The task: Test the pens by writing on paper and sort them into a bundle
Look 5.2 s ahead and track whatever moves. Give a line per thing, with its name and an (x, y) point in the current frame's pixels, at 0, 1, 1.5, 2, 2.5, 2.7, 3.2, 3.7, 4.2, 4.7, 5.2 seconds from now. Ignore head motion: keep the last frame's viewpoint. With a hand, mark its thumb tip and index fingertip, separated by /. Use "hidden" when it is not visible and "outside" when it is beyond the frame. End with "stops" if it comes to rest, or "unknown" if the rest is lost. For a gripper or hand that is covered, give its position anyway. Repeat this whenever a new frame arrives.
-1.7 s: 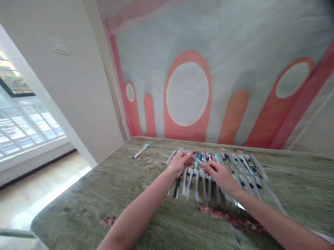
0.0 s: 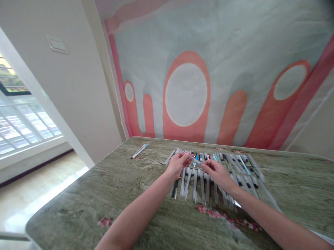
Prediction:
translucent pen barrel: (189, 156) (187, 155) (187, 156) (187, 155) (187, 155) (186, 154) (182, 152) (181, 153) (177, 155) (160, 176) (164, 178)
left hand: (189, 153)/(190, 156) (189, 154)/(187, 158) (189, 154)/(188, 158) (188, 154)/(187, 158) (188, 154)/(187, 158) (189, 154)/(189, 158) (182, 149)/(183, 152) (181, 149)/(182, 151) (181, 154)/(179, 156) (164, 174)/(164, 171) (168, 175)/(165, 171)
right hand: (204, 164)/(203, 168) (202, 167)/(201, 172) (202, 167)/(201, 169) (201, 168)/(201, 169) (202, 168)/(198, 167) (201, 169)/(198, 169) (201, 170)/(200, 173) (203, 167)/(202, 170) (200, 172)/(197, 172) stops

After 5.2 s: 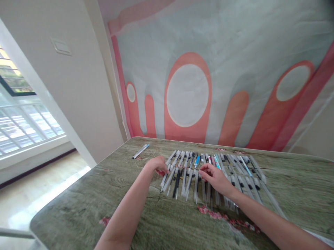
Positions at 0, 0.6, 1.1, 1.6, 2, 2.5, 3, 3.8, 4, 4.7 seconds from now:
white pen: (142, 151) (142, 151) (142, 151) (142, 151) (142, 151) (143, 149) (177, 149) (207, 161) (207, 161) (210, 163)
light blue pen cap: (148, 146) (148, 146) (148, 146) (148, 146) (148, 146) (147, 147) (183, 145) hidden hidden (185, 149)
left hand: (169, 175)/(166, 171) (185, 168)/(185, 170) (195, 168)/(195, 168) (172, 171)/(171, 170) (162, 159)/(161, 161) (144, 152)/(143, 152) (174, 153)/(175, 153) (207, 162)/(206, 171) (206, 163)/(205, 172) (184, 150)/(183, 152)
right hand: (201, 172)/(201, 172) (199, 174)/(199, 172) (199, 176)/(200, 169) (201, 174)/(200, 172) (202, 174)/(200, 173) (202, 175)/(200, 174) (203, 169)/(201, 166) (212, 159)/(205, 161) (213, 159)/(206, 159) (210, 161)/(204, 159)

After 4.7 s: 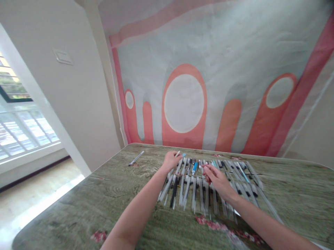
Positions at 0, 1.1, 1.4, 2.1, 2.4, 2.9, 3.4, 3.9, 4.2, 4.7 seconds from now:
white pen: (206, 171) (194, 165) (194, 164) (198, 163) (198, 163) (198, 164) (199, 164) (196, 168) stops
light blue pen cap: (183, 156) (169, 158) stops
pen refill with white tip: hidden hidden hidden hidden hidden hidden (190, 156) (182, 152) (162, 152) (164, 163)
left hand: (182, 157)/(181, 158) (192, 153)/(195, 152) (192, 154)/(194, 152) (190, 155)/(192, 153) (190, 155)/(192, 153) (190, 155)/(192, 154) (189, 155)/(190, 155) (178, 148)/(178, 149) (159, 144)/(160, 146) (167, 158)/(166, 160)
right hand: (207, 168)/(202, 166) (199, 175)/(195, 182) (199, 176)/(197, 181) (203, 171)/(204, 175) (204, 170)/(202, 175) (203, 171)/(204, 175) (204, 170)/(203, 175) (201, 174)/(201, 178) stops

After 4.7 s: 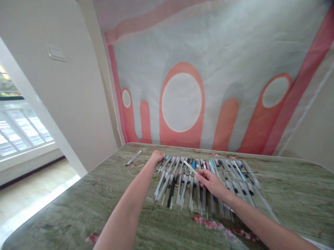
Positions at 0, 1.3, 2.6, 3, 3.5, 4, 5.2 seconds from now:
white pen: (192, 169) (166, 154) (160, 162) stops
clear pen with black tip: (134, 158) (134, 158) (134, 158) (131, 161) (143, 151) (199, 169) (202, 170)
left hand: (165, 157)/(163, 160) (169, 152)/(169, 154) (164, 160)/(163, 160) (145, 154)/(145, 153) (144, 154)/(143, 154) (196, 173)/(198, 171) (203, 172)/(202, 180)
right hand: (197, 175)/(198, 178) (199, 172)/(196, 176) (199, 173)/(197, 178) (199, 173)/(198, 178) (200, 173)/(198, 178) (211, 163)/(206, 163) (205, 167)/(200, 168)

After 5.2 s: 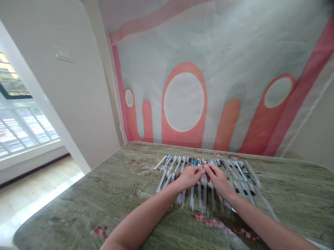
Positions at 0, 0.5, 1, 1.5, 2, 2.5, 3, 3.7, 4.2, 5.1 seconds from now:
clear pen with black tip: (203, 169) (205, 169) (207, 170) (207, 169) (204, 170) (203, 169) (197, 170) stops
left hand: (204, 171)/(203, 179) (203, 170)/(202, 169) (172, 165)/(171, 166) (161, 173)/(159, 174) (175, 159)/(180, 161) (202, 169)/(205, 173) (198, 164)/(202, 162) (192, 161)/(192, 163) (190, 160)/(190, 163) (160, 174)/(160, 174)
right hand: (206, 166)/(202, 167) (206, 167)/(202, 165) (207, 167)/(203, 167) (206, 168)/(203, 169) (203, 169)/(201, 172) (207, 166)/(203, 167) (198, 175)/(195, 175) (198, 177)/(195, 178) stops

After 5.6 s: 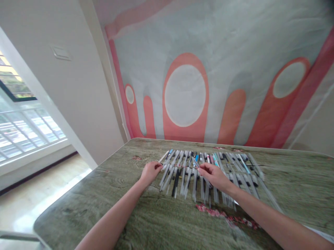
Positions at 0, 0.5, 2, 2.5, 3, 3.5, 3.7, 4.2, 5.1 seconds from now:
clear pen with black tip: (197, 164) (197, 163) (190, 155) stops
left hand: (162, 167)/(163, 168) (163, 166)/(164, 166) (181, 148)/(183, 148) (181, 148)/(183, 148) (182, 149)/(183, 148) (181, 149)/(183, 148) (182, 149)/(183, 148) (182, 149)/(183, 150) (181, 149)/(181, 152)
right hand: (200, 170)/(198, 172) (200, 170)/(199, 172) (205, 163)/(200, 169) (203, 164)/(200, 170) (202, 165)/(201, 169) (204, 163)/(200, 170) (202, 166)/(201, 169) stops

